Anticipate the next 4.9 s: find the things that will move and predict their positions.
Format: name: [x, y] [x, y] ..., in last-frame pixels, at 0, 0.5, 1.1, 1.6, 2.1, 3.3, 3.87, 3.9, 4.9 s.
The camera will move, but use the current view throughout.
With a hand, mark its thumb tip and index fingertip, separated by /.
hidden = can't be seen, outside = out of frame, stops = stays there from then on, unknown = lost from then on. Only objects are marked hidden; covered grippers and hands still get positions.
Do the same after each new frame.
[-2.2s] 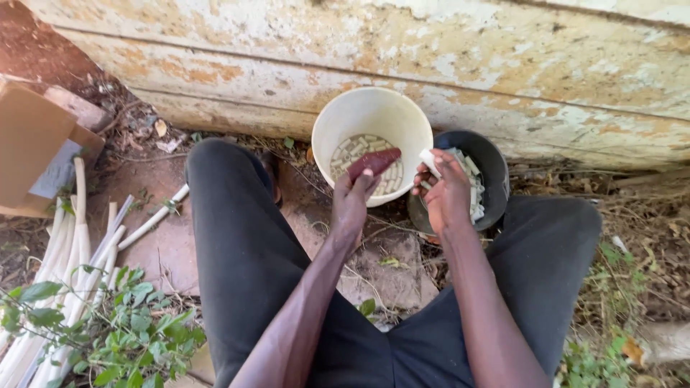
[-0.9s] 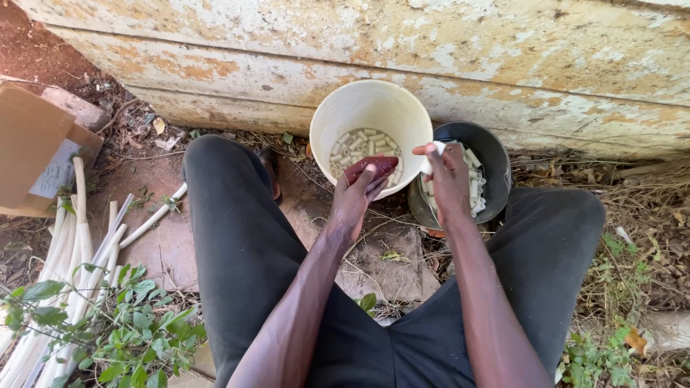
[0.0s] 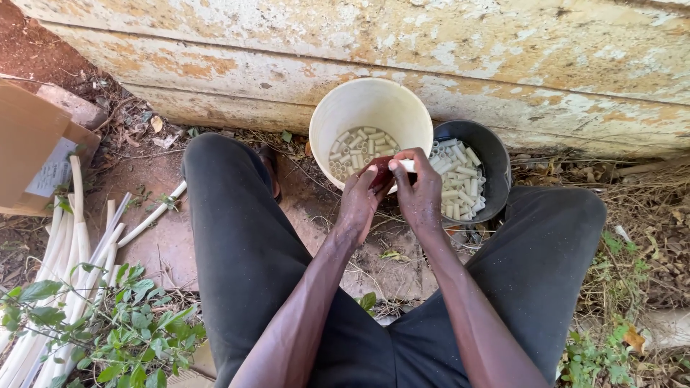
dark red folded sandpaper: [381, 171] [383, 172] [386, 176] [380, 179] [382, 166] [375, 161] [382, 157] stops
short white plastic tube: [402, 166] [398, 168] [407, 164] [398, 167] [433, 156] [394, 172] [408, 161] [408, 162] [383, 175]
left hand: [374, 165]/[377, 163] [372, 171]/[388, 165] [375, 171]/[389, 169] [371, 170]/[387, 174] [362, 166]/[373, 162] [357, 159]/[378, 151] [366, 155]/[386, 153] [368, 154]/[388, 152] [365, 161]/[377, 164]
right hand: [391, 163]/[395, 163] [392, 165]/[394, 162] [401, 160]/[405, 163] [391, 163]/[393, 164] [441, 149]/[428, 150] [386, 170]/[387, 163] [393, 163]/[396, 155] [397, 161]/[400, 153] [375, 175]/[370, 165]

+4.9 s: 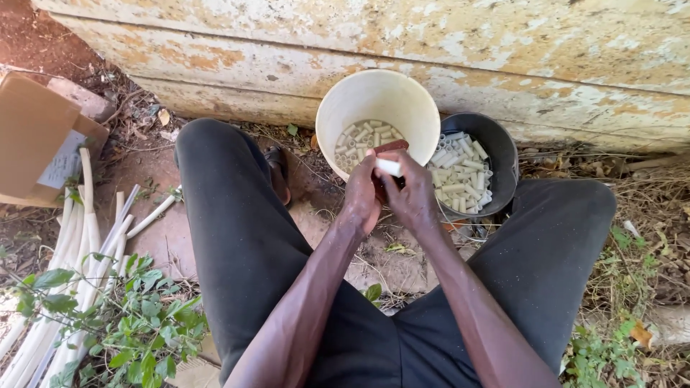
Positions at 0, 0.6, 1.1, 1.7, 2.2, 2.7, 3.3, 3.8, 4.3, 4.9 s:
short white plastic tube: [388, 167] [403, 161] [423, 150] [406, 159] [389, 174] [383, 174] [413, 157] [400, 164] [412, 157] [404, 158]
right hand: [381, 167]/[376, 157] [393, 161]/[391, 153] [439, 141]/[420, 141] [398, 161]/[398, 146] [382, 176]/[380, 171] [401, 159]/[401, 153] [423, 148]/[413, 146] [393, 168]/[395, 161] [401, 163]/[404, 152] [396, 164]/[404, 146]

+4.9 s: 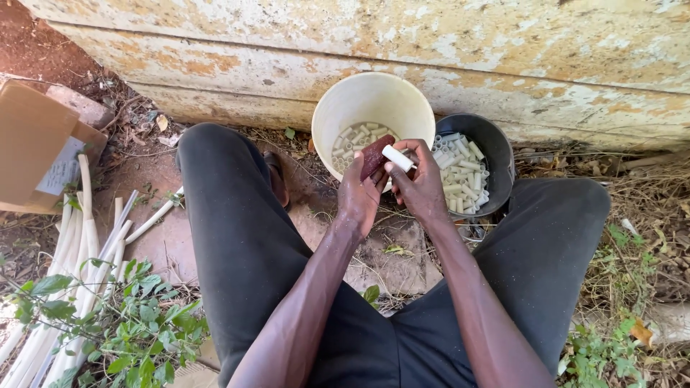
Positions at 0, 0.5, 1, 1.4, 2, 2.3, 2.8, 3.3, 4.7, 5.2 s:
dark red folded sandpaper: [374, 154] [375, 153] [377, 153] [377, 158] [385, 163] [383, 159] [386, 153] [389, 162] [382, 156] [388, 146]
short white plastic tube: [398, 158] [385, 168] [412, 153] [403, 155] [408, 151] [409, 150] [400, 160] [409, 160] [435, 148] [400, 162]
left hand: [357, 156]/[373, 154] [357, 156]/[377, 151] [350, 153]/[369, 149] [363, 155]/[372, 154] [374, 160]/[387, 157] [370, 159]/[384, 161] [378, 154]/[393, 143] [384, 163]/[395, 152] [368, 154]/[377, 154] [377, 144]/[392, 141]
right hand: [390, 164]/[398, 146] [378, 175]/[382, 165] [412, 149]/[411, 151] [404, 157]/[399, 148] [404, 150]/[401, 143] [409, 145]/[404, 138] [397, 155]/[394, 157] [412, 155]/[404, 157] [451, 137]/[426, 148] [389, 161]/[391, 151]

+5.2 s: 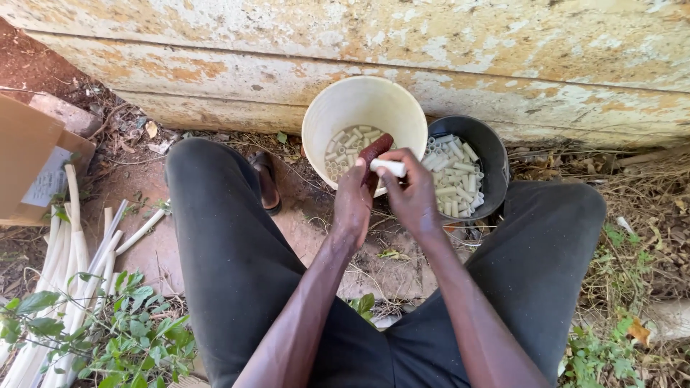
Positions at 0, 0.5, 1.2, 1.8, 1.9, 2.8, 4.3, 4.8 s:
dark red folded sandpaper: [375, 152] [373, 161] [371, 164] [337, 111] [332, 102] [331, 96] [332, 104] hidden
short white plastic tube: [388, 168] [388, 164] [406, 145] [407, 120] [385, 118] hidden hidden [340, 96]
left hand: [363, 151]/[380, 146] [357, 163]/[376, 162] [350, 164]/[363, 155] [327, 99]/[335, 114] [325, 89]/[336, 106] [319, 75]/[323, 105] [327, 87]/[330, 110] [362, 118]/[369, 131]
right hand: [377, 168]/[379, 157] [384, 166]/[381, 163] [406, 142]/[401, 141] [398, 122]/[397, 112] [378, 127]/[379, 115] [355, 151]/[350, 155] [367, 154]/[359, 158] [337, 85]/[333, 109]

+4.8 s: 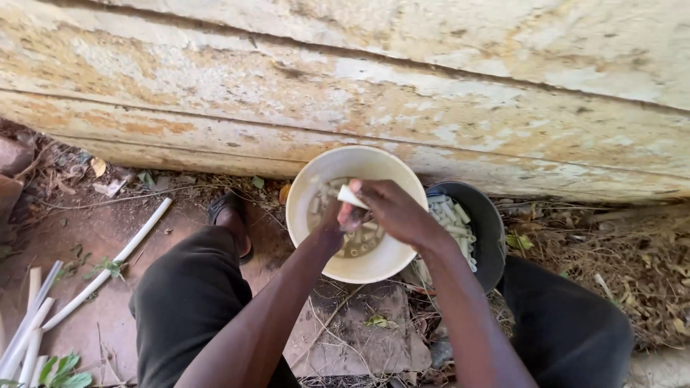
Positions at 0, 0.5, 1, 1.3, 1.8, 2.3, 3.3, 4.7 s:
dark red folded sandpaper: hidden hidden hidden hidden hidden [374, 186] [372, 170] [345, 183]
short white plastic tube: [353, 197] [397, 203] [397, 199] [399, 196] [400, 191] [396, 188] [420, 167] hidden
left hand: [365, 195]/[370, 204] [378, 213]/[371, 216] [388, 222]/[380, 231] [384, 223]/[378, 232] [380, 217]/[377, 226] [386, 188]/[397, 194] [372, 178]/[366, 175] [347, 182]/[354, 177]
right hand: [350, 187]/[342, 210] [388, 209]/[388, 190] [388, 191]/[393, 217] [406, 185]/[380, 190] [401, 194]/[399, 172] [394, 197]/[397, 178] [425, 168]/[410, 166] [420, 241]/[433, 228]

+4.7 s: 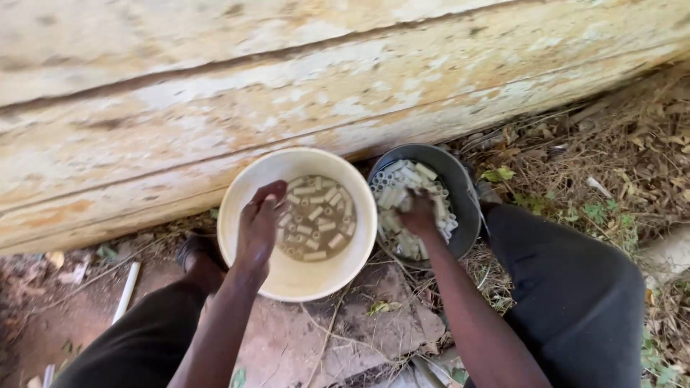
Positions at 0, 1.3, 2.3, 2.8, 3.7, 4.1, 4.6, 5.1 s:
dark red folded sandpaper: [271, 193] [275, 182] [250, 197] [246, 192] [249, 199] [255, 211] [279, 232] [310, 259]
short white plastic tube: hidden hidden hidden hidden hidden [315, 183] [312, 206] [351, 259]
left hand: [271, 192]/[281, 182] [278, 183]/[283, 187] [249, 195]/[267, 186] [255, 182]/[270, 198] [246, 189]/[264, 202] [251, 202]/[258, 210] [303, 217]/[310, 218] [291, 283]/[289, 265]
right hand: [396, 208]/[406, 189] [392, 223]/[393, 216] [391, 196]/[390, 191] [314, 192]/[310, 185] [336, 215]/[342, 214] [315, 175]/[302, 188] [298, 220]/[306, 228] [349, 273]/[350, 249]

